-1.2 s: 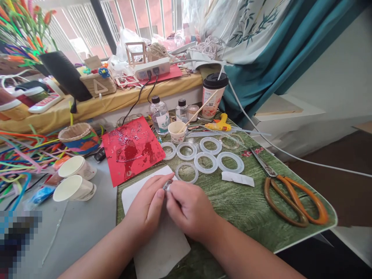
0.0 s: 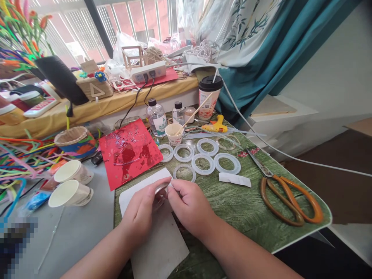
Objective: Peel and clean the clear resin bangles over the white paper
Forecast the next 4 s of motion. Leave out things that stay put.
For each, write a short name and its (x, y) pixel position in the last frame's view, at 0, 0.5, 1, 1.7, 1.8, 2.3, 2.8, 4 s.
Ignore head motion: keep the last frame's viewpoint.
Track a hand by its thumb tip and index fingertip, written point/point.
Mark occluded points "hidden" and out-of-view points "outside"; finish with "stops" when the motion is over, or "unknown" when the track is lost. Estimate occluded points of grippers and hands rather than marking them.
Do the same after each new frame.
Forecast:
small white sandpaper piece: (170, 184) (169, 187) (168, 185) (168, 185) (168, 185) (167, 193) (171, 182) (170, 184)
left hand: (153, 184)/(170, 180) (162, 192)/(174, 178) (162, 195)/(169, 175) (160, 194)/(170, 174) (161, 194)/(170, 174) (161, 197)/(171, 176) stops
right hand: (170, 189)/(176, 203) (166, 197)/(175, 210) (167, 194)/(176, 208) (166, 196)/(177, 209) (166, 194)/(176, 207) (167, 195)/(177, 208) (168, 192)/(173, 205) (169, 190)/(178, 206)

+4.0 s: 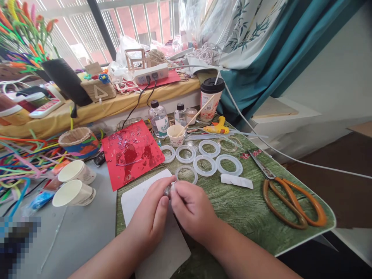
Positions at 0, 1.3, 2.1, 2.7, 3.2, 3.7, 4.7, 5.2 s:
left hand: (165, 198)/(175, 180) (165, 192)/(174, 181) (165, 192)/(175, 178) (164, 190)/(173, 178) (161, 185)/(170, 173) (161, 186)/(173, 184) (158, 183)/(172, 176) (166, 189)/(174, 178)
right hand: (172, 191)/(180, 207) (170, 194)/(179, 208) (170, 194)/(180, 208) (169, 195)/(176, 209) (167, 196)/(172, 209) (165, 205)/(170, 217) (162, 212)/(166, 223) (170, 190)/(177, 204)

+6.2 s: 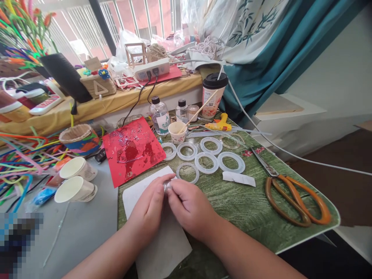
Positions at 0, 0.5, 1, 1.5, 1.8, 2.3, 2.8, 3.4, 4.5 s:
clear resin bangle: (166, 188) (155, 192) (156, 192) (164, 187) (165, 189) (165, 191) (166, 188) stops
left hand: (161, 181)/(171, 175) (147, 178)/(162, 173) (148, 178)/(162, 174) (159, 186)/(170, 172) (162, 189)/(170, 175) (167, 196)/(174, 176) (165, 189)/(175, 175) stops
right hand: (167, 195)/(172, 207) (167, 191)/(157, 198) (164, 190)/(161, 206) (166, 188)/(169, 203) (168, 185)/(170, 199) (167, 190)/(171, 203) (167, 194)/(172, 207) (170, 189)/(178, 203) (168, 193)/(178, 206)

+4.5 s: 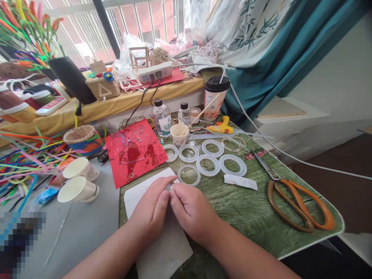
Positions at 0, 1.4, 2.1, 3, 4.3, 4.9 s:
small white sandpaper piece: (171, 184) (169, 187) (171, 186) hidden hidden (165, 194)
left hand: (166, 191)/(176, 179) (163, 181)/(175, 182) (166, 186)/(177, 175) (166, 189)/(177, 177) (163, 188)/(176, 179) (160, 184)/(174, 178)
right hand: (170, 195)/(180, 208) (166, 202)/(167, 213) (170, 191)/(179, 206) (167, 199)/(176, 210) (166, 205)/(173, 217) (166, 203)/(167, 214)

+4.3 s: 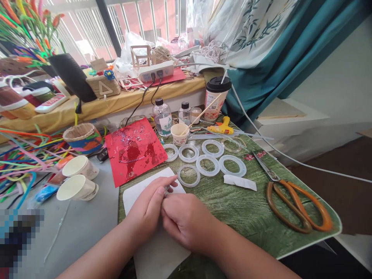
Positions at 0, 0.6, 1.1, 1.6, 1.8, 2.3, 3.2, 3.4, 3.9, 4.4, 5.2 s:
clear resin bangle: (166, 193) (165, 190) (163, 193) (155, 192) (152, 188) (159, 186) (173, 171) (178, 171) (176, 170) (171, 173) (158, 185)
small white sandpaper piece: hidden (165, 193) (168, 193) (159, 202) (171, 187) (180, 183) (191, 173) (196, 171) (195, 170) (191, 172) (174, 179)
left hand: (163, 186)/(176, 178) (160, 183)/(174, 177) (162, 191)/(171, 183) (153, 173)/(162, 178) (147, 168)/(160, 170) (157, 171)/(165, 170) (157, 172)/(155, 171) (159, 176)/(154, 183) (162, 176)/(162, 182) (156, 173)/(155, 185) (164, 185)/(164, 177)
right hand: (166, 203)/(173, 216) (166, 201)/(166, 213) (166, 203)/(167, 215) (162, 210)/(164, 220) (171, 190)/(178, 205) (166, 185)/(170, 185) (180, 170)/(183, 176) (184, 167)/(188, 178) (185, 167)/(189, 177) (180, 170)/(183, 179) (169, 183)/(159, 183)

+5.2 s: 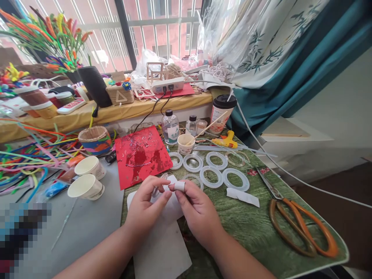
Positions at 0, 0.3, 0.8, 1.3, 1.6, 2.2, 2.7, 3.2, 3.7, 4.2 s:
clear resin bangle: (164, 191) (165, 197) (165, 192) (165, 191) (165, 193) (169, 194) (170, 186) (173, 197) (172, 201) (173, 194)
small white sandpaper piece: (180, 186) (172, 193) (170, 190) (169, 190) (171, 195) (175, 195) (175, 192) (178, 189) stops
left hand: (170, 192)/(170, 184) (174, 196)/(178, 188) (169, 189)/(170, 186) (172, 195)/(171, 183) (170, 193)/(173, 189) (170, 192)/(175, 195) (160, 180)/(164, 176) (172, 199)/(181, 185) (173, 209)/(180, 183) (172, 201)/(180, 185)
right hand: (175, 190)/(166, 189) (170, 197)/(158, 197) (173, 196)/(165, 199) (168, 203)/(166, 207) (169, 201)/(166, 205) (176, 197)/(173, 210) (176, 192)/(175, 206) (176, 193)/(172, 203) (177, 194)/(175, 208) (177, 195)/(178, 209)

